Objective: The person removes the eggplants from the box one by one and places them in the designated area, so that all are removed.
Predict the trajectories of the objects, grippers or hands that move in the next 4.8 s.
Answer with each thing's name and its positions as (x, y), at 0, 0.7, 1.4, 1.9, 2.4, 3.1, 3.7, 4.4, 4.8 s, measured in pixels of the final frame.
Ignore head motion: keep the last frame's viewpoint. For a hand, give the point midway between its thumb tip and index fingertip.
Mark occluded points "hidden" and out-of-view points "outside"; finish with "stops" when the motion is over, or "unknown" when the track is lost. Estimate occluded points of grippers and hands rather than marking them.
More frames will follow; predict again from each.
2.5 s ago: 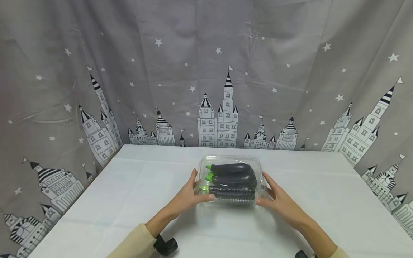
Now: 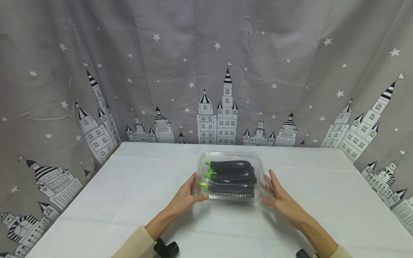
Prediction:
right hand: (258, 182) (256, 184) (259, 184) (258, 184) (258, 184) (257, 177) (244, 156) (224, 155) (221, 157)

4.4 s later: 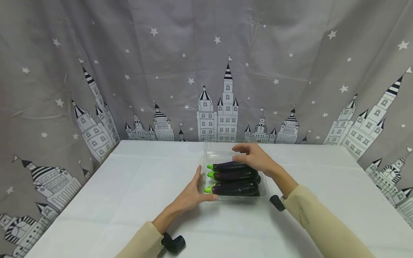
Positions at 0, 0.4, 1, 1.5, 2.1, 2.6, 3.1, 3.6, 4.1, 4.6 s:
dark purple eggplant: (233, 166) (233, 166) (233, 165) (233, 165) (232, 163) (232, 162) (232, 162) (233, 161) (233, 159) (237, 155)
right hand: (225, 153) (221, 156) (219, 158) (221, 158) (223, 161) (224, 161) (224, 161) (223, 161) (225, 159) (229, 154)

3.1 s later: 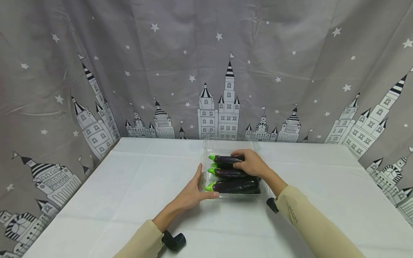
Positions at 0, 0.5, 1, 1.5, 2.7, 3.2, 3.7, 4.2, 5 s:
dark purple eggplant: (234, 161) (234, 160) (234, 158) (238, 154) (261, 156) (272, 161) (277, 169) (278, 176) (277, 182)
right hand: (225, 160) (224, 160) (226, 157) (231, 153) (250, 152) (260, 156) (265, 162) (266, 170) (264, 178)

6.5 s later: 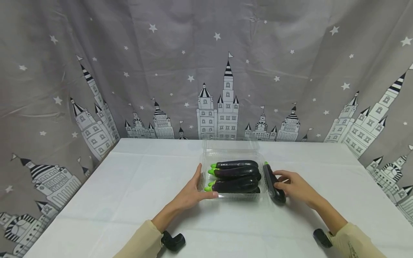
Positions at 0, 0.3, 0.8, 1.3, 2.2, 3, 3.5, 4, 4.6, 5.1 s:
dark purple eggplant: (274, 184) (274, 185) (274, 185) (274, 185) (272, 173) stops
right hand: (265, 179) (265, 179) (264, 179) (265, 177) (268, 169) (254, 167) (240, 166) (224, 166) (221, 166) (221, 170)

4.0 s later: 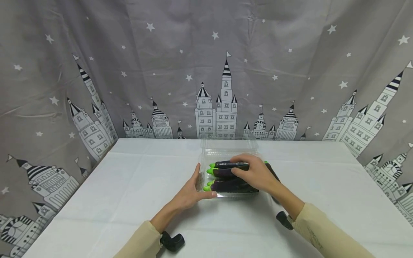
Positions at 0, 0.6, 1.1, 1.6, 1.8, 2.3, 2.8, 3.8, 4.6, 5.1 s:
dark purple eggplant: (230, 172) (230, 172) (230, 170) (230, 170) (230, 170) (231, 169) (236, 165) (245, 161) (260, 160) (279, 166)
right hand: (223, 165) (219, 166) (219, 169) (220, 170) (221, 170) (221, 169) (225, 165) (235, 158) (249, 156) (266, 157)

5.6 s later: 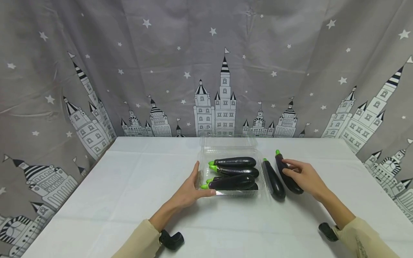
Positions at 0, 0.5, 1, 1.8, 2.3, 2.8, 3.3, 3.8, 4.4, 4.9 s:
right hand: (274, 165) (274, 172) (273, 173) (275, 175) (275, 173) (275, 175) (275, 175) (275, 174) (276, 170) (270, 165)

